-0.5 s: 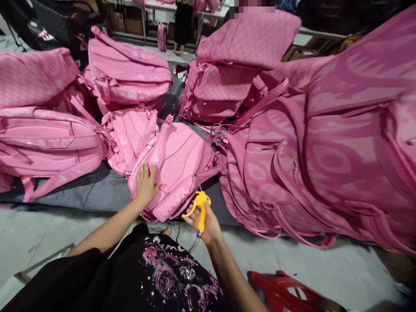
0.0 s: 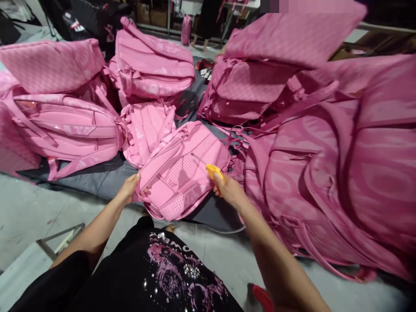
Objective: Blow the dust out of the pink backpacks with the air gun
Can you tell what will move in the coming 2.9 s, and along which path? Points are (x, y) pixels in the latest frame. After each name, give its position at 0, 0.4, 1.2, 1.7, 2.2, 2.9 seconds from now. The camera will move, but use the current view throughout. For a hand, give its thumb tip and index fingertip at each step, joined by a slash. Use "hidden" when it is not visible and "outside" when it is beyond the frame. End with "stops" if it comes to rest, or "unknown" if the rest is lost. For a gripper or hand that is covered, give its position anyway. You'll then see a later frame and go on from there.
yellow air gun: (214, 173) (189, 189) (238, 183) (252, 198) (231, 178) (175, 215)
left hand: (142, 173)/(145, 175) (139, 171)/(142, 175) (179, 212)/(189, 193) (183, 195)/(186, 186) (168, 183)/(164, 170) (158, 168)/(164, 174)
right hand: (215, 169)/(212, 174) (189, 184)/(189, 188) (232, 186)/(239, 192) (248, 200)/(252, 206) (227, 181)/(232, 186) (176, 222)/(177, 224)

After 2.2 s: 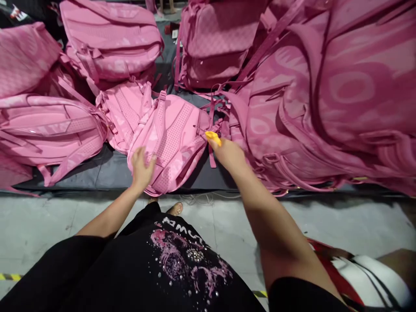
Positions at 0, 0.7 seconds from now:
yellow air gun: (213, 139) (171, 188)
left hand: (156, 158)/(149, 148) (145, 150)/(152, 153)
right hand: (209, 142)/(218, 147) (173, 193)/(175, 195)

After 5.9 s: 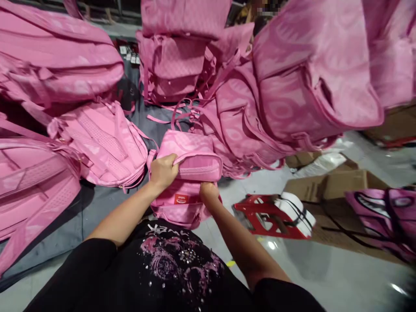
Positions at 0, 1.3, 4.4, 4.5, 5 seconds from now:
yellow air gun: hidden (205, 201) hidden outside outside
pink patterned backpack: (184, 176) (187, 161) hidden outside (353, 63)
left hand: (177, 161)/(176, 163) (185, 152)/(181, 155) unknown
right hand: (202, 186)/(204, 186) (205, 194)/(201, 199) outside outside unknown

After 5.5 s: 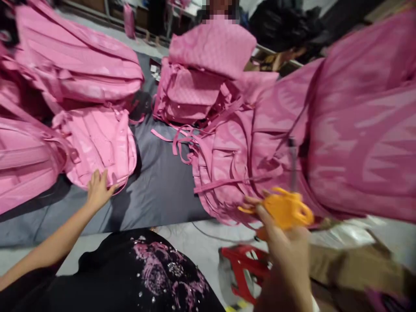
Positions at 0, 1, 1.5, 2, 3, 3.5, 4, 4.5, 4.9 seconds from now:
yellow air gun: (283, 211) (208, 219) (198, 206) (201, 214) (177, 205) (185, 174) (170, 186) (134, 193) (137, 190)
pink patterned backpack: (99, 147) (99, 147) (99, 147) (99, 147) (125, 172) (137, 185) (133, 192) stops
stack of pink backpacks: (250, 160) (249, 164) (251, 171) (254, 175) (228, 179) stops
right hand: (257, 202)/(259, 193) (215, 223)/(213, 219) (206, 213)/(206, 211) (207, 217)/(205, 213) (170, 203)/(168, 209) (181, 176)/(186, 181) (169, 183)/(175, 186) (133, 189)/(138, 190) (132, 191)/(141, 187)

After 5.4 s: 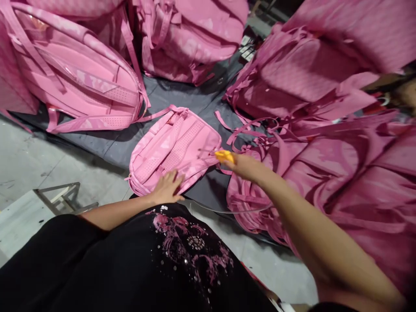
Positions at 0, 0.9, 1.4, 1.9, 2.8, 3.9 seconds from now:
yellow air gun: (225, 157) (219, 182) (192, 205) (192, 201) (189, 212) (194, 214)
pink patterned backpack: (174, 152) (183, 150) (183, 151) (184, 149) stops
left hand: (180, 196)/(181, 174) (180, 167)/(182, 165) (147, 152)/(147, 153) unknown
right hand: (220, 163)/(225, 161) (220, 184)/(224, 182) (191, 208)/(194, 210) (187, 205)/(187, 206) (187, 214)/(186, 215) (193, 219)/(194, 215)

